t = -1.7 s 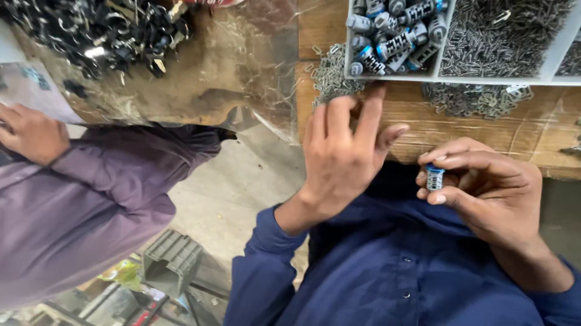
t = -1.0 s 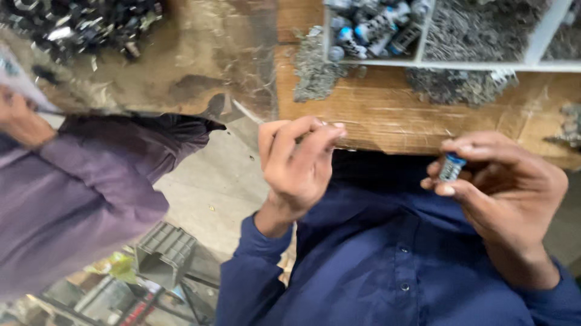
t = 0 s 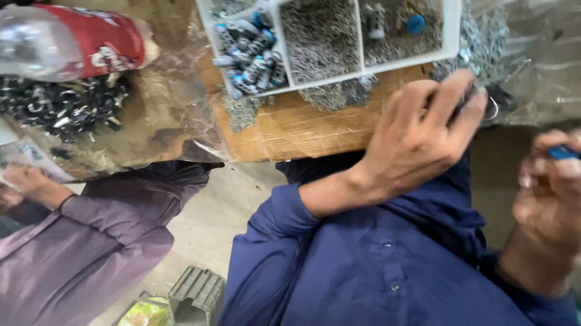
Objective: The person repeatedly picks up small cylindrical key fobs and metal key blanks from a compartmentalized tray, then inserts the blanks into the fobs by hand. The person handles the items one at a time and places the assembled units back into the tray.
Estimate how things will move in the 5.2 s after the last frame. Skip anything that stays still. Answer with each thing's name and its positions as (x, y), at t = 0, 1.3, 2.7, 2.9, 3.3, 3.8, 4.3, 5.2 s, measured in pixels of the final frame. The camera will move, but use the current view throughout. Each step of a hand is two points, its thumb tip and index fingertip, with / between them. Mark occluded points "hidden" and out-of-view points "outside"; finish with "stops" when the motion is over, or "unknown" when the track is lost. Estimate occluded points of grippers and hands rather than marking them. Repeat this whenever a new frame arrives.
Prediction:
grey lock cylinder with blue cap: hidden hidden hidden outside (358, 12) (352, 5) (351, 23) (347, 19)
left hand: (452, 117)/(478, 96) (289, 27)/(285, 11) (323, 37)/(312, 23) (314, 31)/(307, 26) (323, 41)/(314, 26) (324, 31)/(314, 28) (317, 22)/(315, 10) (319, 26)/(307, 22)
right hand: (558, 164)/(562, 156) outside (397, 11)/outside outside (371, 3)/outside (356, 35)/outside (348, 41)/(361, 15) (343, 34)/(356, 10)

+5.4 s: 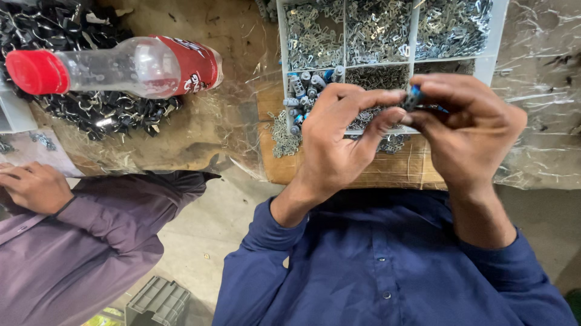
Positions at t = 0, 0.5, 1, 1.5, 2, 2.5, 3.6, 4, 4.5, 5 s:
grey lock cylinder with blue cap: (411, 98) (416, 100) (414, 100) (410, 105) (417, 99) (419, 106) (431, 109) (528, 216) (497, 211) (579, 221)
black-headed keys on a ring: hidden hidden hidden hidden hidden hidden hidden hidden (494, 149) (507, 185)
left hand: (400, 112)/(395, 95) (390, 105)/(386, 83) (397, 106)/(392, 91) (402, 106)/(383, 100) (394, 105)/(390, 98) (404, 105)/(386, 102) (368, 105)/(365, 94) outside (508, 208)/(565, 199) (490, 206)/(495, 196)
right hand: (408, 108)/(425, 88) (405, 109)/(429, 86) (402, 110)/(427, 89) (400, 116)/(419, 100) (409, 109)/(433, 92) (407, 108)/(433, 99) (428, 127)/(451, 94) (515, 228)/(544, 217) (487, 224)/(515, 202) (550, 224)/outside

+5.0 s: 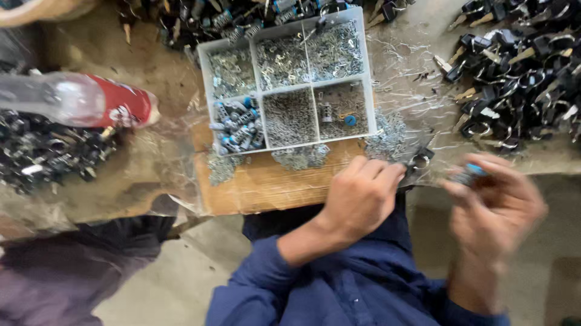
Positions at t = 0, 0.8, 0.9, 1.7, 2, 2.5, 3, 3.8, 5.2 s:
grey lock cylinder with blue cap: (467, 175) (391, 211) (382, 219) (345, 216) (327, 234) (332, 228) (348, 216) (384, 226) (334, 232)
black-headed keys on a ring: (418, 163) (415, 176) stops
left hand: (400, 178)/(401, 168) (320, 209)/(328, 195) (321, 209)/(322, 195) (326, 216)/(321, 206) (311, 241)/(312, 224) (278, 203)/(261, 179) (330, 220)/(326, 214) (343, 206)/(351, 193) (275, 222)/(276, 211)
right hand: (450, 184)/(472, 168) (387, 220)/(398, 200) (380, 229)/(387, 205) (346, 227)/(347, 204) (329, 242)/(323, 219) (334, 236)/(330, 213) (348, 228)/(350, 203) (379, 234)/(385, 217) (335, 241)/(331, 220)

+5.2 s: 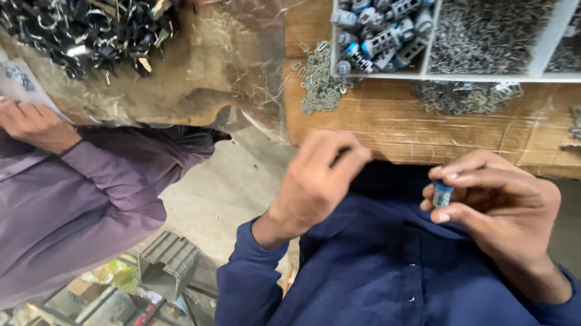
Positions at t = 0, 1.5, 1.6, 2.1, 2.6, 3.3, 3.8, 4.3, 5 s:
grey lock cylinder with blue cap: (442, 194) (519, 192) (502, 187) (440, 184) (429, 180) (427, 194) (447, 184) (461, 170) (563, 200)
left hand: (365, 162)/(373, 149) (506, 182)/(527, 172) (502, 196)/(524, 183) (438, 189)/(447, 184) (416, 184)/(415, 177) (428, 200)/(422, 161) (385, 139)/(352, 97) (369, 142)/(374, 137) (545, 197)/outside
right hand: (439, 204)/(445, 177) (512, 205)/(532, 178) (501, 201)/(518, 174) (441, 196)/(447, 174) (424, 194)/(434, 170) (428, 210)/(433, 181) (445, 195)/(454, 167) (457, 186)/(469, 158) (576, 223)/(574, 191)

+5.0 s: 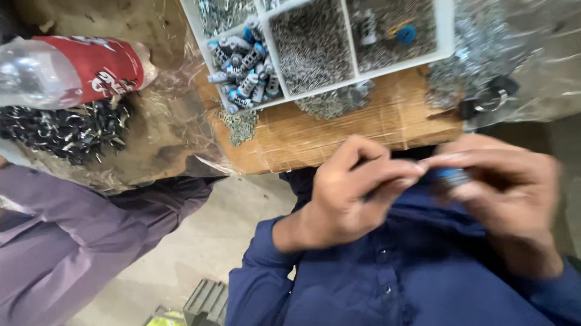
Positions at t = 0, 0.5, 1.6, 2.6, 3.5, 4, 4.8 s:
grey lock cylinder with blue cap: (451, 177) (430, 151) hidden hidden hidden hidden hidden
black-headed keys on a ring: (487, 99) (390, 151) hidden hidden hidden hidden hidden
grey lock cylinder with blue cap: hidden hidden hidden (393, 6) (365, 21) (359, 18) (359, 27)
left hand: (415, 181)/(424, 158) (383, 167)/(376, 153) (222, 76)/(188, 40) (327, 57)/(317, 35) (315, 30)/(309, 13) (309, 31)/(304, 19) (324, 21)/(315, 13)
right hand: (465, 194)/(457, 168) (438, 156)/(432, 145) (330, 121)/(325, 81) (399, 4)/outside (365, 39)/outside (359, 34)/(370, 5) (357, 39)/(369, 17)

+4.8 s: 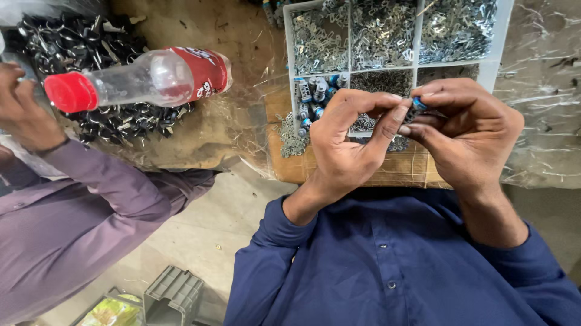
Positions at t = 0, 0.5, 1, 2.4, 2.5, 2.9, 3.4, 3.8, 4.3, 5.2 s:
left hand: (400, 108)/(395, 102) (406, 114)/(396, 111) (397, 122)/(383, 122) (399, 120)/(388, 113) (398, 119)/(388, 117) (394, 110)/(391, 99) (411, 117)/(408, 111) (405, 128)/(398, 114) (407, 116)/(403, 110) (402, 114)/(400, 109)
right hand: (409, 118)/(425, 106) (406, 115)/(423, 110) (403, 117)/(419, 110) (412, 121)/(431, 108) (409, 120)/(429, 110) (417, 114)/(433, 96) (407, 119)/(431, 103) (410, 123)/(427, 109) (410, 118)/(435, 99) (413, 117)/(438, 96)

